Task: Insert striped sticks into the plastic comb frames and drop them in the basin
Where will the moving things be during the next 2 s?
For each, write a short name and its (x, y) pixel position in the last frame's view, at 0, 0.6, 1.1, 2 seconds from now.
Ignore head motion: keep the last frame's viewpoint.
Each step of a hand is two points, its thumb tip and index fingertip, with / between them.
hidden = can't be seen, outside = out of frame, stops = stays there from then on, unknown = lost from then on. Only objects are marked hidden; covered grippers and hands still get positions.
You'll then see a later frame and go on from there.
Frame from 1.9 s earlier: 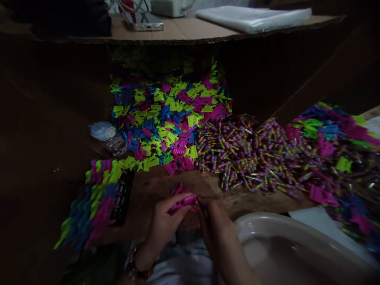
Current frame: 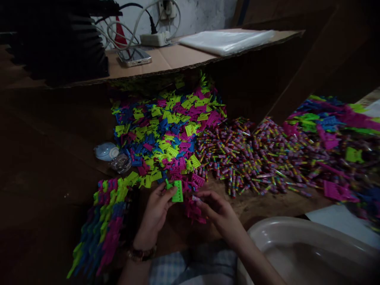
green comb frame: (176, 191) (185, 208) (193, 199) (193, 199)
striped stick: (197, 199) (202, 214) hidden hidden
left hand: (177, 186)/(176, 182) (191, 205)/(189, 197) (183, 189)/(179, 177) (188, 201)/(186, 190)
right hand: (197, 201)/(196, 197) (202, 214)/(199, 212) (215, 198)/(214, 197) (220, 196)/(223, 198)

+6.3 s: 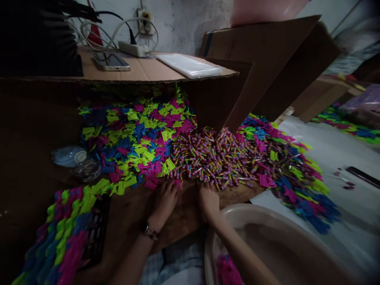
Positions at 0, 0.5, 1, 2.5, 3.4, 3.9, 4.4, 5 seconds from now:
pink comb frame: (175, 184) (173, 202) (168, 206) hidden hidden hidden hidden hidden
pink comb frame: hidden hidden (151, 180) (159, 200) (164, 205) stops
striped stick: hidden hidden hidden (177, 200) (176, 209) (181, 207) (181, 207) hidden
left hand: (179, 191)/(181, 184) (175, 198)/(172, 196) (175, 205)/(176, 199) (163, 200)/(161, 192) (165, 204)/(161, 194) (161, 201)/(160, 190) (151, 181)/(149, 174) (157, 188)/(157, 184)
right hand: (203, 189)/(198, 186) (186, 202)/(181, 199) (184, 211)/(181, 210) (179, 201)/(176, 201) (176, 207)/(174, 209) unknown

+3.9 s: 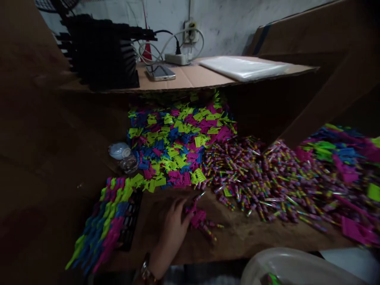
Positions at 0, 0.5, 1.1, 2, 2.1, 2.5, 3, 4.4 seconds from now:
pink comb frame: hidden hidden (186, 197) (191, 216) (192, 218) (190, 221) (197, 224) (199, 222)
striped stick: hidden hidden (202, 201) (206, 222) (206, 225) (204, 226) (209, 229) hidden
left hand: (190, 210)/(189, 198) (181, 186)/(180, 179) (188, 197)/(187, 192) (195, 211)/(195, 207) (196, 213)/(194, 211) (195, 217)/(191, 214) (200, 221)/(200, 216) (193, 212)/(185, 196)

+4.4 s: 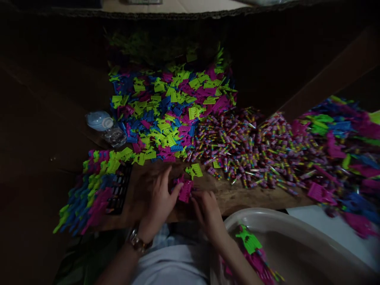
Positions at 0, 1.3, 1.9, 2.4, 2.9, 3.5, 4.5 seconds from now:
yellow comb frame: (194, 170) (193, 172) (187, 181) (189, 172) stops
yellow comb frame: hidden hidden hidden hidden (176, 166) (181, 179) (182, 182)
striped stick: hidden (213, 177) (200, 190) hidden hidden hidden hidden
striped stick: hidden hidden hidden (197, 187) (200, 177) (196, 185) (194, 187)
left hand: (180, 181)/(173, 168) (199, 172)/(198, 167) (191, 185)/(198, 177) (174, 145)/(172, 136) (178, 168)/(178, 163) (185, 184)/(186, 176) (186, 187)/(188, 181)
right hand: (193, 199)/(190, 196) (208, 177)/(210, 181) (202, 194)/(197, 189) (198, 188)/(195, 189) (204, 180)/(196, 177) (196, 190)/(193, 187) (195, 195)/(193, 190)

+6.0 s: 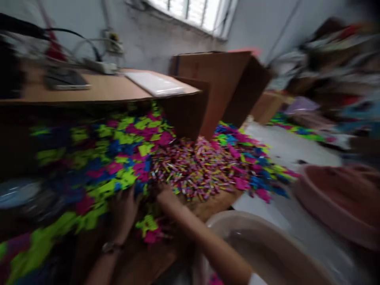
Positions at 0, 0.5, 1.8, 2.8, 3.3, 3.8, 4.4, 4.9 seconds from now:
blue comb frame: hidden (124, 201) (134, 254) (141, 215) stops
yellow comb frame: hidden hidden hidden (121, 208) (142, 238) (142, 243) (149, 249) (143, 244)
striped stick: hidden (152, 213) (148, 253) hidden hidden hidden hidden hidden
striped stick: hidden hidden hidden hidden (149, 235) (151, 243) (156, 248) (152, 243)

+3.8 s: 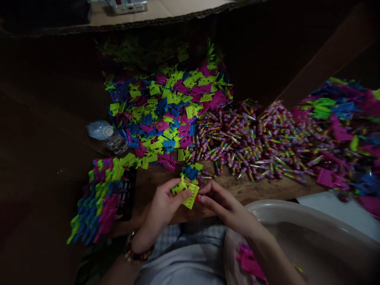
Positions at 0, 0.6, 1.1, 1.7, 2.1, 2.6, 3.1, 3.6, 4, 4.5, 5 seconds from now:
yellow comb frame: (188, 192) (193, 199) (186, 193) (191, 183) (191, 183) hidden hidden hidden hidden hidden hidden
pink comb frame: (168, 162) (168, 162) (168, 162) (173, 171) (170, 166) (181, 183) (183, 188) (181, 193) (179, 190) (185, 190) (185, 190)
striped stick: hidden hidden hidden hidden hidden (200, 181) (203, 190) (200, 196) (196, 193) (205, 185) hidden
left hand: (195, 191)/(192, 186) (198, 193)/(197, 190) (185, 190)/(183, 180) (171, 172)/(178, 164) (170, 167)/(174, 166) (189, 180)/(189, 174) (191, 186)/(192, 182) (190, 193)/(190, 187) (185, 188)/(183, 183) (167, 164)/(167, 156) (164, 153)/(163, 148)
right hand: (201, 198)/(200, 198) (204, 201)/(203, 204) (196, 200)/(194, 200) (224, 170)/(221, 163) (233, 174)/(229, 166) (202, 180)/(198, 179) (205, 186)/(201, 188) (201, 188)/(203, 197) (198, 186)/(200, 195) (221, 175)/(220, 172) (217, 172)/(213, 169)

